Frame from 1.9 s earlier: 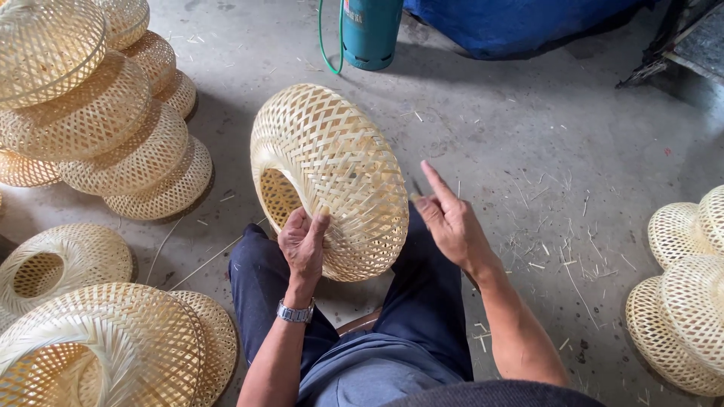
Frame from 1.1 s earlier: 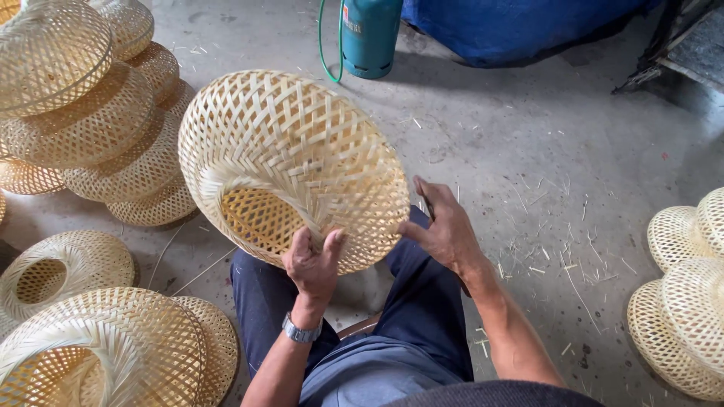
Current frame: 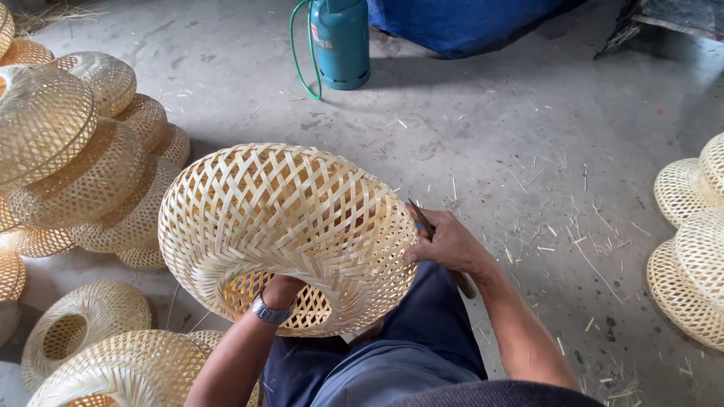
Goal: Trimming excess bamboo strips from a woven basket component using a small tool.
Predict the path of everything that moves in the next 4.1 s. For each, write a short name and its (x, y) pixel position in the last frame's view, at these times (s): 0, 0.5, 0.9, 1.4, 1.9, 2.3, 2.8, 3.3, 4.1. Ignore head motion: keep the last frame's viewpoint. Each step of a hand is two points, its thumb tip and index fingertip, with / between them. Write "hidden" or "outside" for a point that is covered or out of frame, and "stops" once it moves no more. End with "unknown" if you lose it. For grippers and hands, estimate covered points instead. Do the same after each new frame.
left hand: (308, 244)/(316, 221) (309, 249)/(318, 226) (293, 294)/(304, 267) (292, 294)/(304, 268) (294, 292)/(305, 267) (293, 291)/(304, 267) (300, 291)/(310, 269) (292, 301)/(304, 277) (288, 306)/(301, 282)

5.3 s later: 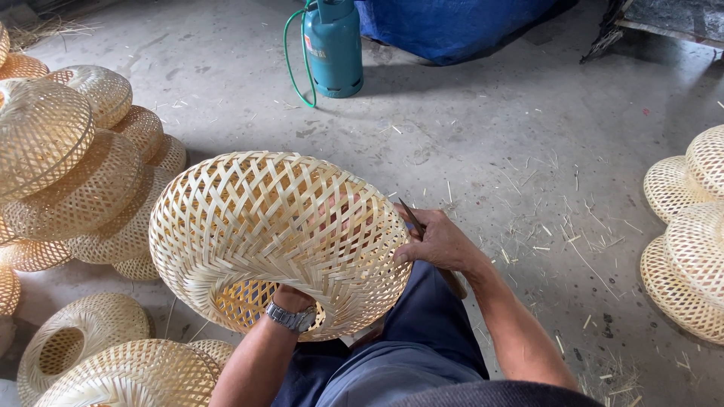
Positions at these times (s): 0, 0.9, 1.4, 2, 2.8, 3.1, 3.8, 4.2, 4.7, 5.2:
round woven bamboo basket shade: (281, 244) (281, 244) (283, 242) (297, 234) (303, 199) (298, 196) (274, 203) (296, 215) (305, 211) (313, 193)
knife with wooden handle: (432, 246) (433, 247) (433, 246) (436, 246) (407, 241) (394, 239) (428, 258) (456, 248) (449, 250) (443, 252)
left hand: (297, 296)/(307, 277) (297, 294)/(308, 277) (314, 237)/(325, 225) (317, 245)/(320, 234) (276, 226)/(274, 205) (286, 222)/(281, 205) (310, 224)/(295, 214) (314, 217)/(306, 207) (325, 221)/(321, 211) (307, 221)/(303, 207)
right hand: (393, 260)/(390, 211) (393, 260)/(389, 209) (394, 257)/(392, 207) (395, 242)/(390, 209) (397, 251)/(397, 207) (389, 246)/(392, 207) (382, 234)/(376, 199) (404, 239)/(380, 216) (390, 239)/(383, 214) (415, 207)/(420, 225)

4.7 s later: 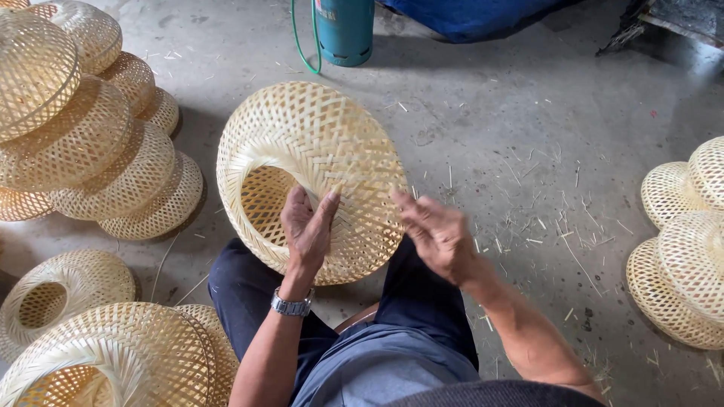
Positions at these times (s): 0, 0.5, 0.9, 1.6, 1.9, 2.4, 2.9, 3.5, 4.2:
round woven bamboo basket shade: (312, 182) (323, 164) (315, 154) (309, 159) (320, 161) (313, 195) (317, 194) (283, 180) (269, 191)
knife with wooden handle: (458, 239) (450, 240) (423, 282) (418, 276) (417, 272) (419, 275) (420, 277) (411, 218) hidden
left hand: (333, 195)/(328, 184) (314, 193)/(311, 178) (310, 173)/(304, 159) (320, 183)/(314, 165) (352, 208)/(341, 184) (310, 213)/(316, 204) (268, 215)/(275, 210) (307, 195)/(299, 179) (319, 207)/(307, 188)
right hand: (400, 221)/(398, 194) (427, 190)/(429, 209) (413, 229)/(403, 221) (411, 228)/(398, 222) (398, 241)/(404, 214) (400, 253)/(398, 237) (401, 254)/(399, 237) (412, 220)/(412, 192) (373, 219)/(372, 181)

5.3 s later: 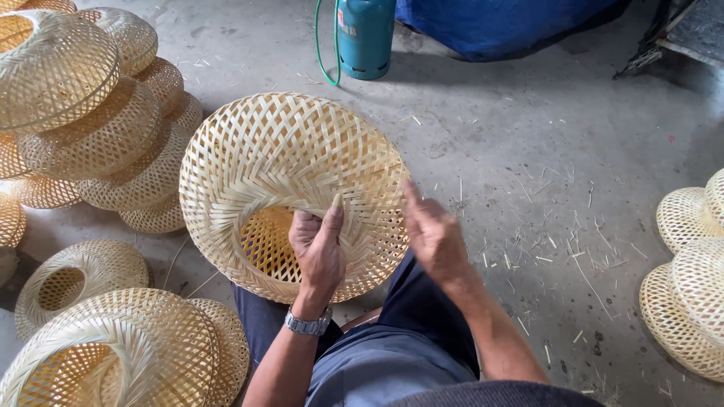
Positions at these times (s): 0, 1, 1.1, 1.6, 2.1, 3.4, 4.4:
round woven bamboo basket shade: (296, 197) (290, 183) (291, 187) (291, 180) (315, 168) (327, 192) (333, 178)
knife with wooden handle: hidden hidden hidden (449, 276) (410, 302) (460, 203) (416, 288)
left hand: (335, 208)/(327, 197) (351, 213)/(345, 196) (350, 213)/(345, 198) (348, 213)/(344, 196) (362, 189)/(352, 176) (354, 205)/(352, 179) (329, 173)/(320, 171)
right hand: (399, 214)/(402, 186) (391, 232)/(404, 190) (392, 233)/(401, 194) (433, 226)/(442, 207) (410, 236)/(404, 247) (415, 218)/(402, 202) (416, 234)/(414, 247)

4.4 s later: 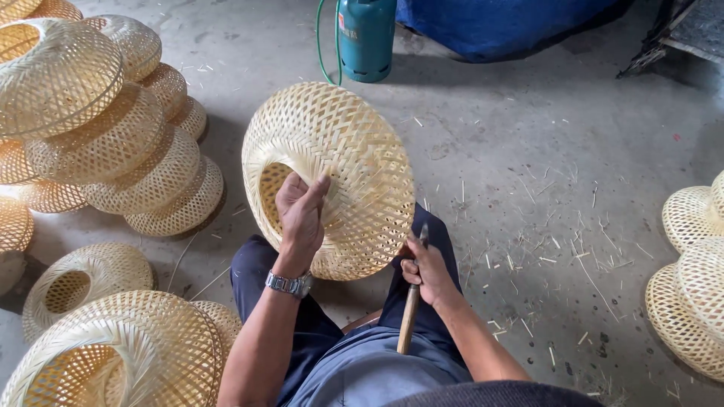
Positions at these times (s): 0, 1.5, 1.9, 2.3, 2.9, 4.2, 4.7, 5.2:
round woven bamboo basket shade: (328, 181) (297, 166) (303, 174) (307, 175) (329, 153) (297, 152) (312, 157) (349, 161)
knife with wooden handle: (414, 289) (401, 214) (414, 239) (424, 260) (435, 284) (400, 295) stops
left hand: (323, 176)/(315, 174) (349, 207)/(337, 189) (354, 211)/(342, 191) (360, 209)/(347, 193) (329, 177)/(322, 160) (351, 201)/(341, 184) (364, 219)/(356, 205) (387, 249)/(373, 241)
right hand: (413, 236)/(412, 248) (392, 220)/(402, 177) (393, 221)/(389, 188) (402, 220)/(403, 192) (439, 218)/(429, 226) (385, 244)/(367, 260) (374, 242)/(358, 256) (382, 236)/(372, 245)

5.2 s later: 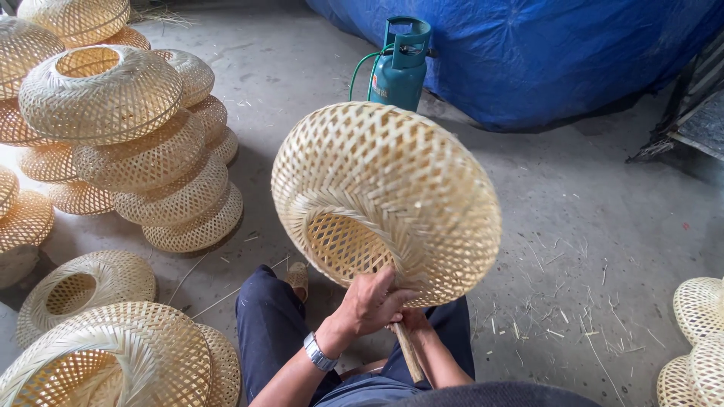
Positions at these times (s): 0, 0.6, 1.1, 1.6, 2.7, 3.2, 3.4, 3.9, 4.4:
round woven bamboo basket shade: (386, 205) (370, 206) (358, 226) (349, 241) (349, 240) stops
knife with wooden handle: (404, 343) (470, 291) (460, 297) (450, 306) stops
left hand: (409, 295)/(396, 284) (263, 258)/(291, 235) (245, 268)/(258, 250) (242, 274)/(244, 253) (243, 279)/(237, 273) (197, 290)/(201, 281) (229, 288)/(223, 278) (247, 287)/(233, 275) (247, 289)/(234, 278)
right hand: (396, 280)/(385, 287) (478, 250)/(461, 243) (446, 276)/(454, 256) (433, 280)/(438, 262) stops

